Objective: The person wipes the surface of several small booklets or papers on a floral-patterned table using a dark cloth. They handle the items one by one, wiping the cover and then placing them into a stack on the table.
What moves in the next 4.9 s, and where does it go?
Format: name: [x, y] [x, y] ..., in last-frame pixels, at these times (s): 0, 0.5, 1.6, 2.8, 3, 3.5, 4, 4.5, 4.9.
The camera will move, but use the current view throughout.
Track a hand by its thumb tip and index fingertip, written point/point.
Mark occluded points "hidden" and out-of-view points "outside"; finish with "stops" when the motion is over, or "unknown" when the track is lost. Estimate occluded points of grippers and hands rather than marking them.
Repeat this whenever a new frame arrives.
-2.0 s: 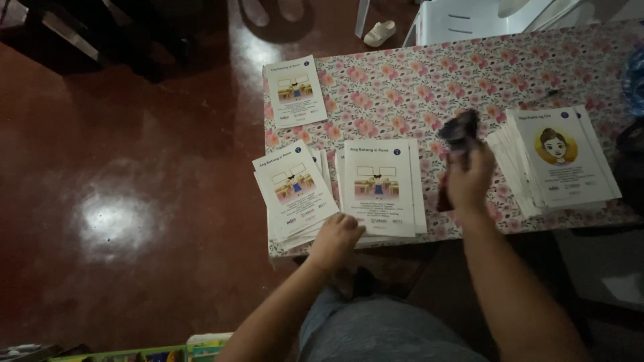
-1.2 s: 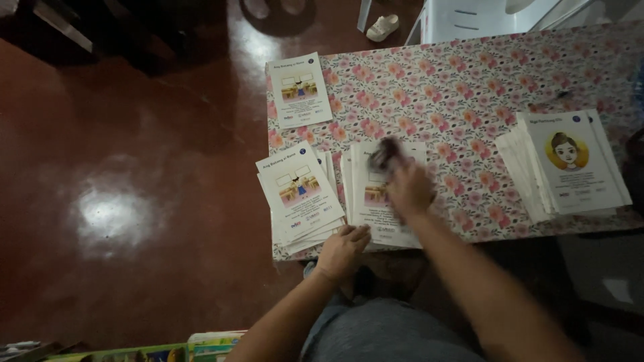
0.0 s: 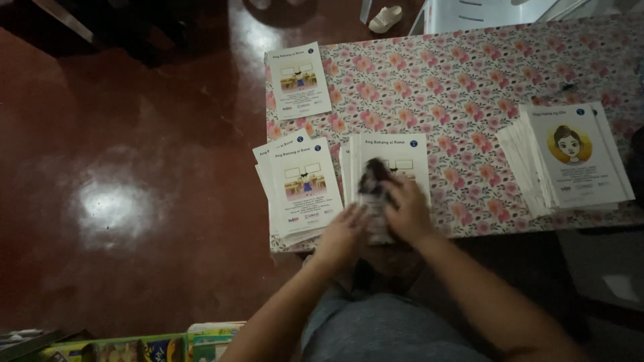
dark cloth: [376, 191] [396, 130] [487, 195] [409, 150] [418, 149] [413, 151] [369, 152] [369, 190] [437, 174]
white booklet with classroom cover: [394, 181] [394, 181] [416, 191] [386, 193] [346, 154] [307, 185] stops
left hand: [363, 232]/[368, 221] [374, 239]/[378, 225] [381, 225]/[380, 222] [340, 208]/[335, 208] [301, 175]/[297, 169] [311, 234]/[315, 221] [379, 236]/[380, 232] [378, 231]/[376, 230] [386, 235]/[391, 218]
right hand: [387, 202]/[383, 182] [389, 145]/[396, 135] [481, 212]/[489, 203] [411, 169]/[410, 151] [419, 166]/[418, 147] [415, 169]/[414, 151] [381, 170]/[376, 153] [384, 208]/[375, 189] [434, 187]/[441, 174]

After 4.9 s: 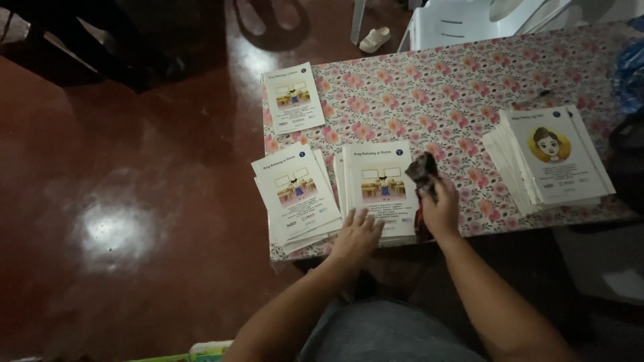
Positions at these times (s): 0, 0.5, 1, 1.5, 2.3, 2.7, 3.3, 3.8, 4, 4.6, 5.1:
dark cloth: [423, 178] [505, 168] [376, 181] [394, 151] [394, 180] [386, 179] [387, 133] [405, 181] [436, 171] [511, 146] [334, 196]
white booklet with classroom cover: [380, 189] [403, 184] [367, 200] [373, 202] [294, 136] [290, 190] stops
white booklet with classroom cover: hidden [383, 191] [383, 191] [383, 191] [383, 191] [383, 191] [383, 191] [383, 191] [383, 191] [397, 176] [387, 194]
left hand: [377, 240]/[381, 222] [383, 226]/[388, 223] [336, 223]/[326, 215] [339, 226]/[332, 221] [273, 183]/[272, 174] [343, 236]/[338, 220] [370, 242]/[372, 240] [371, 239]/[371, 239] [379, 241]/[380, 223] [353, 199]/[353, 194] [346, 226]/[337, 217]
right hand: [420, 191]/[426, 177] [495, 177]/[508, 176] [378, 201]/[376, 183] [392, 165]/[392, 154] [407, 184]/[402, 177] [395, 202]/[389, 182] [388, 151]/[388, 136] [415, 204]/[409, 188] [437, 189]/[438, 177] [501, 160]/[510, 152] [344, 210]/[343, 203]

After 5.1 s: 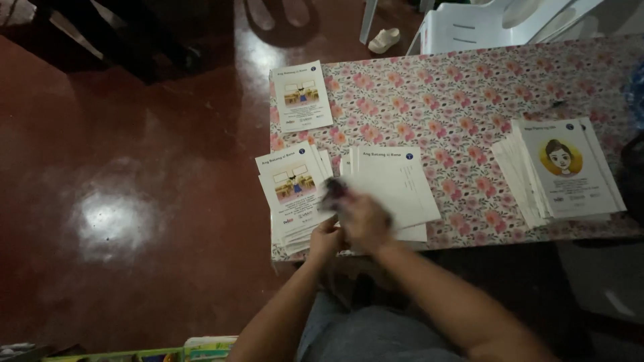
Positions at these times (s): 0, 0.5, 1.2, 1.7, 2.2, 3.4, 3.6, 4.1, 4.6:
dark cloth: [336, 197] [408, 156] [403, 156] [400, 139] [394, 206] [331, 223] [373, 156] [380, 201] [393, 190]
white booklet with classroom cover: [389, 198] [371, 199] [291, 190] [291, 190] [291, 190] [291, 190] [291, 190] [291, 190] hidden
white booklet with classroom cover: [387, 158] [387, 158] [387, 158] [387, 158] [387, 158] [375, 197] [364, 207] [364, 197] [296, 178]
left hand: [347, 227]/[338, 218] [328, 221]/[325, 214] [337, 240]/[334, 223] [379, 247]/[377, 228] [379, 241]/[376, 227] [344, 241]/[340, 240] [349, 239]/[344, 241] [330, 228]/[332, 223] [297, 218]/[305, 211]
right hand: [346, 211]/[345, 204] [407, 170]/[410, 155] [402, 173]/[404, 159] [399, 157]/[400, 146] [411, 229]/[399, 208] [354, 229]/[339, 220] [382, 176]/[376, 160] [395, 229]/[383, 207] [404, 216]/[395, 196]

